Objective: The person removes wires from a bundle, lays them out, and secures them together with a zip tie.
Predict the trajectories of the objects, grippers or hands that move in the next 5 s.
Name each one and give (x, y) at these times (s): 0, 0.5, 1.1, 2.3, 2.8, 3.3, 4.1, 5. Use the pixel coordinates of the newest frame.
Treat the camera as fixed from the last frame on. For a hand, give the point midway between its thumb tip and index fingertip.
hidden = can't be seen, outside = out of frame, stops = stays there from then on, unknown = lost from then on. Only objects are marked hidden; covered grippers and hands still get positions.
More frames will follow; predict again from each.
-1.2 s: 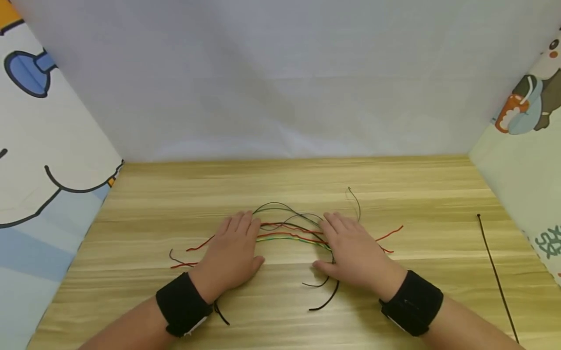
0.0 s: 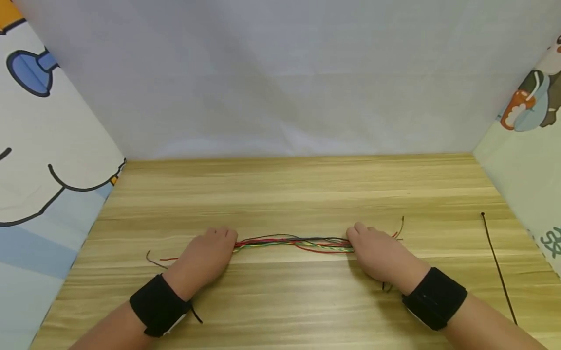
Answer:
black zip tie: (498, 267) (498, 267) (498, 267) (498, 267) (499, 255) (501, 246) (318, 260) (295, 292)
left hand: (230, 239) (232, 244) (237, 248) (237, 251) (236, 251) (237, 251) (284, 273) outside

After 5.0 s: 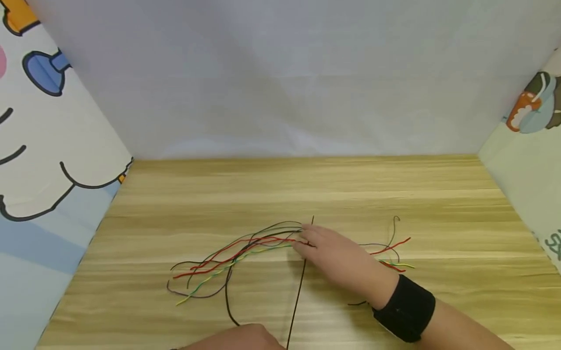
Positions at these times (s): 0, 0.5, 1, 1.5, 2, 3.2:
black zip tie: (299, 290) (287, 326) (285, 298) (285, 270) (294, 264) (296, 250)
left hand: outside outside outside (289, 324) (295, 313) (296, 298)
right hand: (296, 248) (279, 282) (279, 258) (298, 217) (296, 216) (292, 205)

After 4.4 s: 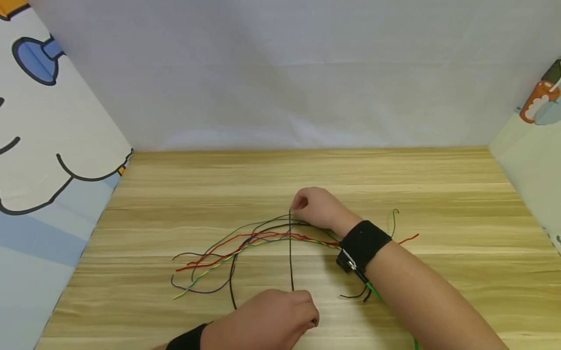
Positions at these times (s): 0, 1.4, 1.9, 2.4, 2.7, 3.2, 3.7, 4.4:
black zip tie: (291, 266) (295, 250) (291, 254) (293, 254) (299, 252) (293, 236) (293, 232) (289, 230)
left hand: (306, 317) (305, 301) (305, 302) (307, 302) (305, 300) (302, 268) (286, 202) (286, 199)
right hand: (289, 207) (288, 213) (287, 216) (286, 216) (290, 215) (280, 199) stops

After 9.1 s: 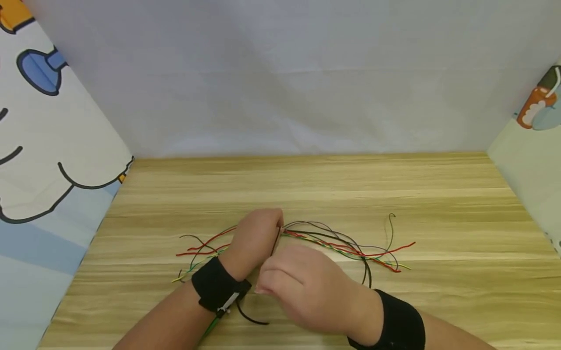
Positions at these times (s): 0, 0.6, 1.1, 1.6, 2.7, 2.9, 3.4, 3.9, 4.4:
black zip tie: (274, 247) (272, 270) (272, 272) (277, 276) (291, 294) (291, 292) (279, 293) (277, 297) (262, 295)
right hand: (256, 278) (261, 301) (261, 308) (263, 308) (272, 279) (281, 279) (289, 244) (312, 238) (311, 238)

